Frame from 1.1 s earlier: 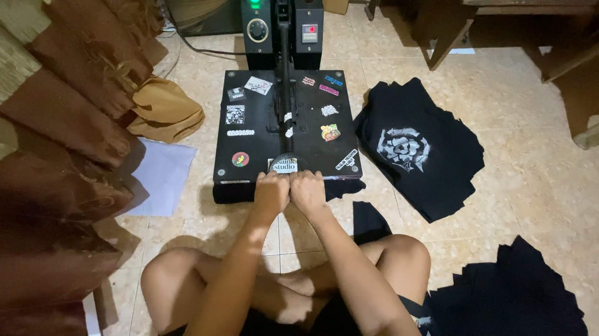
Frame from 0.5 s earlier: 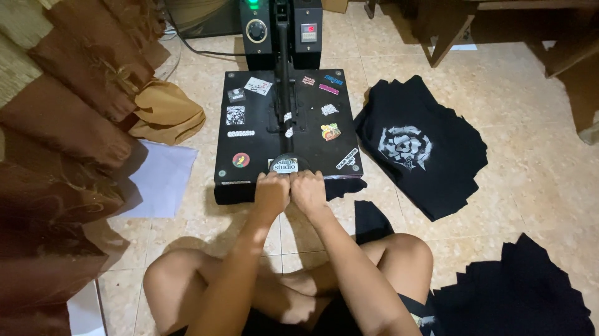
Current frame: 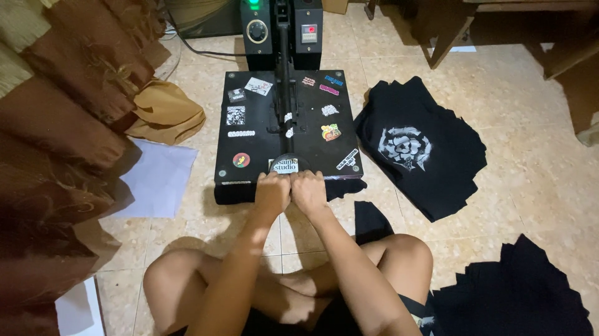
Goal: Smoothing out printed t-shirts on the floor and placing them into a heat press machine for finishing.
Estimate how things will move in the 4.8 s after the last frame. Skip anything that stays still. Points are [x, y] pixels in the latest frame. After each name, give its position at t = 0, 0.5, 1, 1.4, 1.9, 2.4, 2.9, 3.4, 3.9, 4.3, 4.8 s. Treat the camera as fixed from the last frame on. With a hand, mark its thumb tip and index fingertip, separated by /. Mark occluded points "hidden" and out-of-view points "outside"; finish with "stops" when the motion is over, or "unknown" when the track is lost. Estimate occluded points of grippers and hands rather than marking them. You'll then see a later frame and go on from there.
left hand: [285, 188]/[286, 188] [284, 187]/[285, 189] [286, 186]/[285, 189] [291, 198]/[286, 186] [314, 177]/[305, 182] [305, 176]/[299, 182] [304, 175]/[299, 181] [304, 177]/[298, 183] stops
right hand: [295, 180]/[294, 184] [294, 179]/[294, 183] [296, 179]/[294, 183] [294, 193]/[293, 182] [350, 168]/[349, 164] [346, 186]/[345, 184] [311, 185]/[312, 173] [308, 189]/[304, 174] [309, 192]/[304, 173] stops

